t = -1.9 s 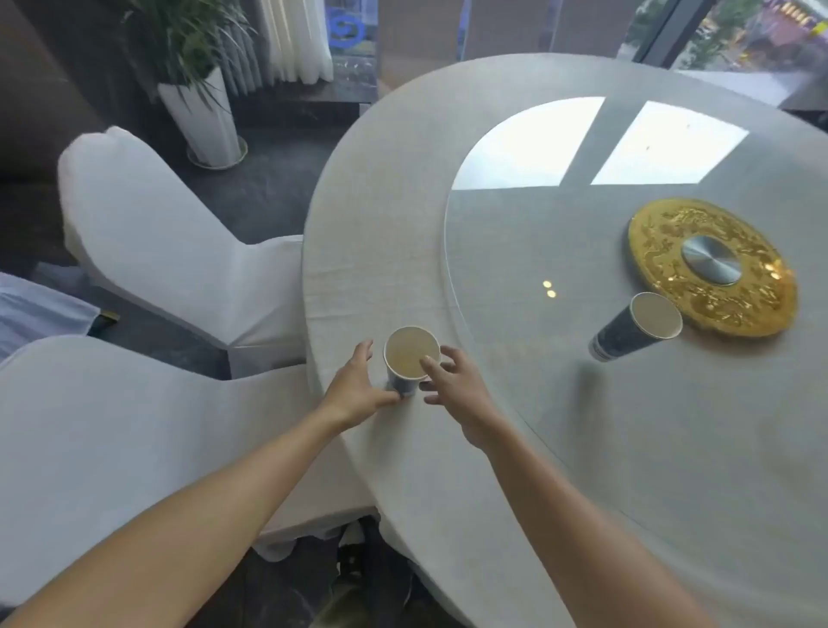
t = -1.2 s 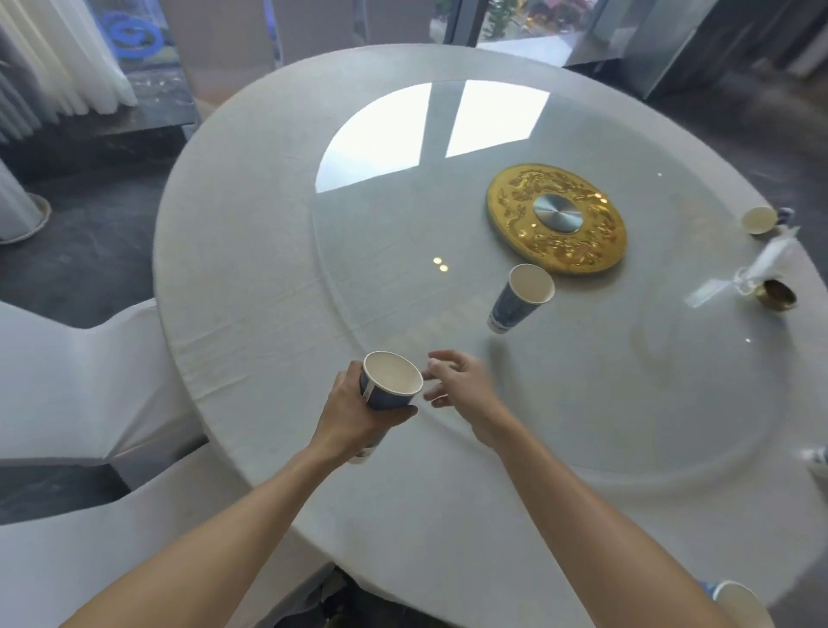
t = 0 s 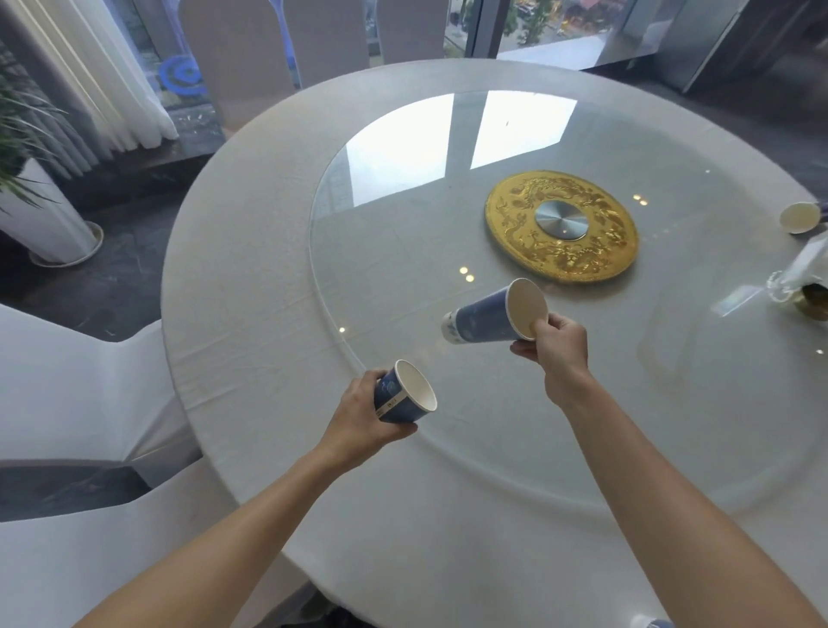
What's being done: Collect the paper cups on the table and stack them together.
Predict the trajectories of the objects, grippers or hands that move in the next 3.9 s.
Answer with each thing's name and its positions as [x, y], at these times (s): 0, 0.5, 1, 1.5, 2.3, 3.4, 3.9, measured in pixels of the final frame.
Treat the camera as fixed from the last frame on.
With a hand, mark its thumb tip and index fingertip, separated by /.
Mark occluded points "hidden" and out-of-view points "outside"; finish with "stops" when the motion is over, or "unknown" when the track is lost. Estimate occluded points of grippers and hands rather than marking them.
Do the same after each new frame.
blue paper cup: [402, 394] [460, 449] [542, 539] [633, 626] outside outside outside
blue paper cup: [497, 315] [534, 448] [567, 533] [640, 592] [653, 620] outside outside
blue paper cup: [651, 622] [651, 622] [651, 622] [651, 622] outside outside outside
left hand: [416, 429]/[395, 378] [471, 493]/[464, 427] [557, 595]/[556, 515] outside/[633, 571] outside/[649, 591] outside outside
right hand: [536, 328]/[530, 319] [577, 463]/[571, 440] [609, 552]/[603, 537] [738, 612]/[727, 586] outside outside outside

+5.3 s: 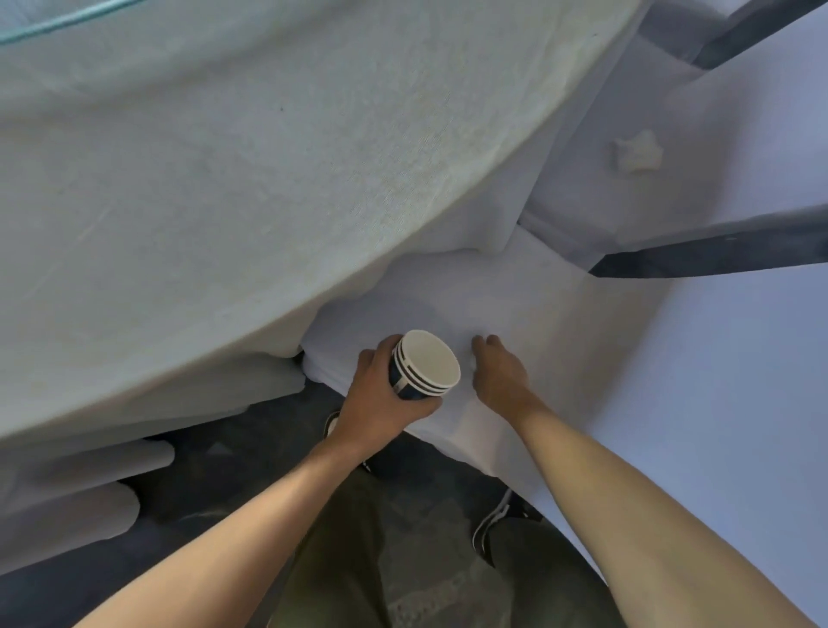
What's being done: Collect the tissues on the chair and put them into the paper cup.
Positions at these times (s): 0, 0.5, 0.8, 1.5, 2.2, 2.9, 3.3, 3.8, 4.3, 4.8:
blue paper cup: [408, 381] [538, 379] outside outside outside [821, 59] [668, 122] [707, 126] outside outside
blue paper cup: [415, 372] [554, 368] outside outside outside [820, 40] [667, 110] [703, 115] outside outside
blue paper cup: [427, 361] [576, 356] outside hidden outside [822, 19] [663, 99] [693, 107] outside outside
crumpled white tissue: hidden [624, 297] outside hidden hidden hidden hidden hidden hidden hidden
crumpled white tissue: [638, 151] [638, 151] [638, 151] [638, 151] [638, 151] [638, 151] [638, 151] [664, 116] outside outside
left hand: [437, 402]/[406, 339] [603, 445]/[567, 307] outside outside outside outside/[767, 20] [716, 109]/[633, 101] [758, 98]/[662, 108] outside outside
right hand: [484, 369]/[477, 353] [642, 308]/[659, 303] outside unknown

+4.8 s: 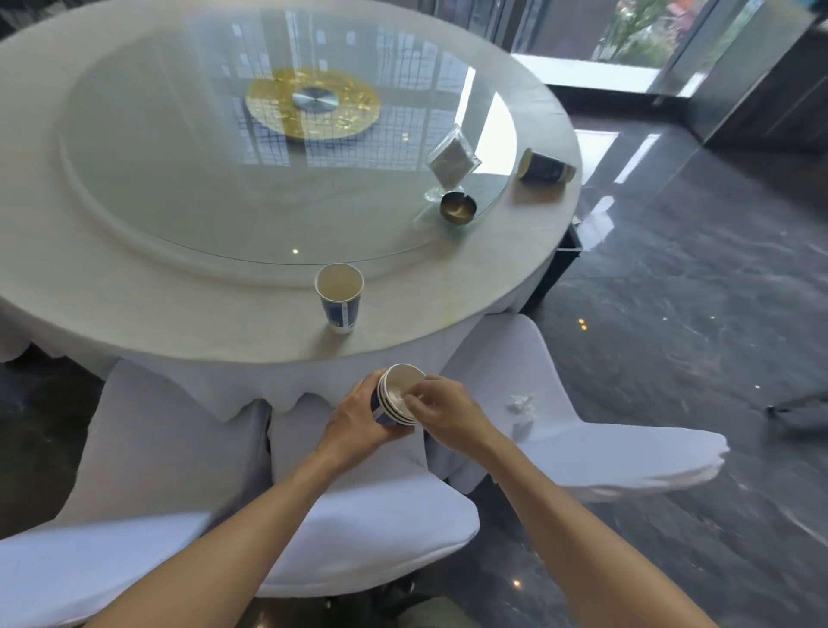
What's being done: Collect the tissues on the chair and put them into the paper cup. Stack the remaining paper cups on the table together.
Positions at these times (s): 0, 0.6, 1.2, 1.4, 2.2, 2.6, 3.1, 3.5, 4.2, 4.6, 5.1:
blue paper cup: [384, 407] [446, 398] [515, 376] [518, 378] [485, 397] [497, 388] [526, 351] [516, 360] [449, 373] [404, 371] [390, 326]
blue paper cup: [391, 400] [453, 393] [519, 371] [522, 372] [488, 393] [501, 384] [528, 345] [518, 353] [452, 365] [407, 362] [384, 310]
blue paper cup: [401, 391] [462, 386] [525, 365] [526, 366] [492, 387] [505, 379] [531, 338] [521, 343] [459, 351] [412, 348] [377, 293]
crumpled white tissue: [404, 403] [467, 394] [524, 369] [525, 370] [492, 391] [504, 381] hidden hidden hidden hidden hidden
crumpled white tissue: [520, 407] [520, 407] [520, 407] [520, 407] [522, 388] [523, 377] [546, 314] [542, 318] [467, 352] [428, 327] [380, 296]
left hand: [416, 429]/[396, 376] [476, 421]/[457, 371] [540, 390]/[511, 355] [544, 390]/[512, 357] [505, 405]/[481, 380] [518, 398]/[494, 370] [553, 359]/[523, 322] [547, 361]/[509, 331] [485, 377]/[446, 340] [437, 376]/[402, 341] [407, 310]/[357, 289]
right hand: [410, 397]/[405, 407] [479, 396]/[475, 396] [556, 359]/[548, 344] [553, 363]/[546, 350] [529, 413]/[517, 409] [532, 361]/[529, 364] [542, 316]/[544, 319] [537, 339]/[529, 352] [472, 364]/[494, 374] [416, 345]/[422, 372] [416, 334]/[395, 296]

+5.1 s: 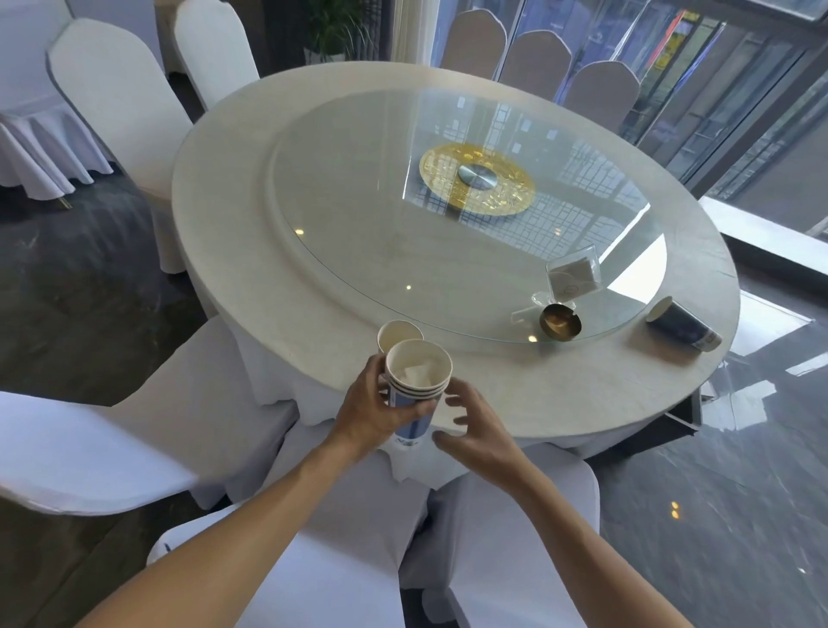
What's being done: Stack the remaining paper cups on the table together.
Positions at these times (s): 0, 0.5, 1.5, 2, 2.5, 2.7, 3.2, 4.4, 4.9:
blue paper cup: [413, 409] [416, 322] [428, 344] [497, 400] [773, 613] outside outside outside [746, 336]
blue paper cup: [415, 391] [422, 307] [435, 334] [506, 395] [787, 610] outside outside outside [744, 329]
blue paper cup: [418, 372] [427, 291] [440, 323] [516, 388] [803, 604] outside outside outside [741, 321]
blue paper cup: [399, 338] [399, 338] [409, 363] [487, 403] [771, 627] outside outside outside [762, 345]
crumpled white tissue: [419, 375] [427, 294] [439, 325] [514, 390] [813, 615] outside outside outside [744, 323]
left hand: [436, 404]/[403, 358] [438, 328]/[411, 283] [417, 385]/[413, 355] [500, 433]/[495, 394] outside/[736, 563] outside outside outside/[827, 398] [770, 341]/[728, 319]
right hand: [431, 433]/[435, 383] [415, 340]/[437, 304] [424, 360]/[443, 328] [516, 402]/[547, 366] outside outside outside outside [764, 307]/[743, 301]

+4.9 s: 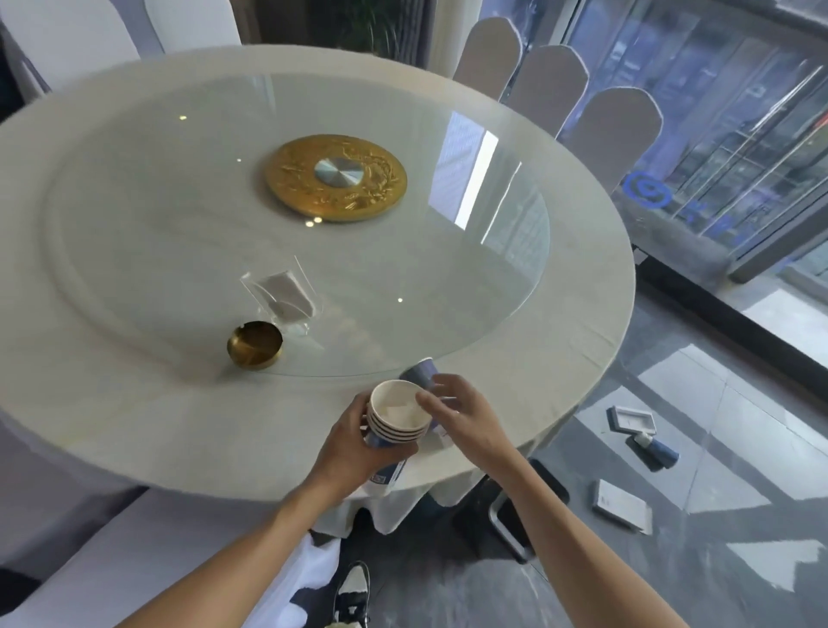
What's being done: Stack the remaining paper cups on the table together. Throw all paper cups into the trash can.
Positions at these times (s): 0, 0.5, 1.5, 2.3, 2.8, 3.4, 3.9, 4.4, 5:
blue paper cup: [391, 433] [384, 404] [508, 356] [641, 489] hidden hidden hidden hidden hidden
blue paper cup: [395, 422] [387, 394] [506, 346] [640, 481] hidden hidden hidden hidden hidden
blue paper cup: [399, 409] [388, 380] [505, 335] [638, 470] [621, 503] [553, 514] [525, 519] [520, 518] hidden
blue paper cup: [386, 453] [382, 421] [513, 377] [644, 498] hidden hidden hidden hidden hidden
blue paper cup: [423, 378] [433, 391] [501, 434] [638, 512] hidden hidden hidden hidden hidden
crumpled white tissue: [399, 413] [388, 385] hidden [634, 470] [622, 504] [554, 514] [525, 519] [520, 518] hidden
left hand: [415, 452]/[390, 400] [407, 413]/[377, 370] [529, 366]/[498, 335] [669, 462]/[658, 458] [612, 507]/[602, 493] [546, 523]/[538, 513] [520, 524]/[520, 524] [515, 527]/[515, 529] [632, 500]/[612, 482]
right hand: [416, 397]/[429, 383] [437, 422]/[449, 406] [503, 471]/[520, 437] [643, 523]/[656, 494] [654, 514]/[638, 510] [569, 512]/[562, 510] [542, 527]/[533, 523] [537, 528]/[529, 526] [665, 533]/[649, 528]

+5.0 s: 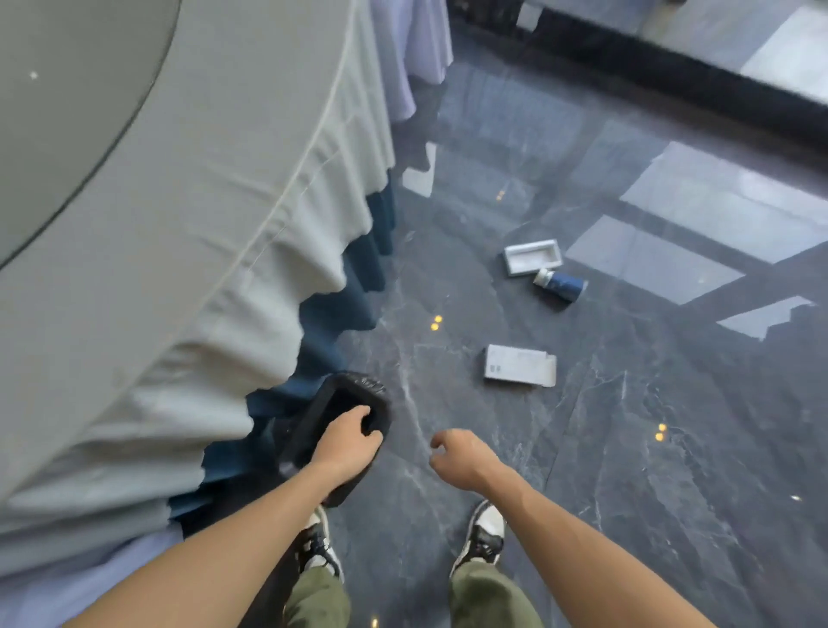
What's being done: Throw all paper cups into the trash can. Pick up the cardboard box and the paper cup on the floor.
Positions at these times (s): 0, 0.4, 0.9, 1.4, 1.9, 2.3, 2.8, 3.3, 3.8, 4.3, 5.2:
white cardboard box with flap: [520, 365] [520, 365] [520, 365] [520, 365] [520, 365] [520, 365] [523, 365] [523, 380] [520, 376] [498, 333] [505, 287]
white cardboard tray: [533, 258] [533, 258] [533, 258] [533, 258] [533, 258] [533, 258] [526, 264] [528, 271] [523, 281] [519, 284] [521, 298]
left hand: [375, 431]/[366, 406] [565, 382]/[528, 340] [626, 246]/[592, 203] [571, 251]/[549, 218] [527, 317]/[510, 295] [522, 351]/[516, 335] [523, 350]/[513, 338] [522, 359]/[513, 357] [510, 375]/[511, 355] [499, 340]/[492, 332] [524, 297]/[512, 297]
right hand: [438, 454]/[435, 444] [603, 388]/[595, 366] [675, 259]/[674, 230] [604, 247]/[617, 220] [534, 282]/[534, 258] [529, 287]/[519, 273] [530, 290]/[526, 284] [532, 297]/[529, 291] [526, 307]/[528, 305] [535, 296]/[531, 285] [547, 293]/[548, 288]

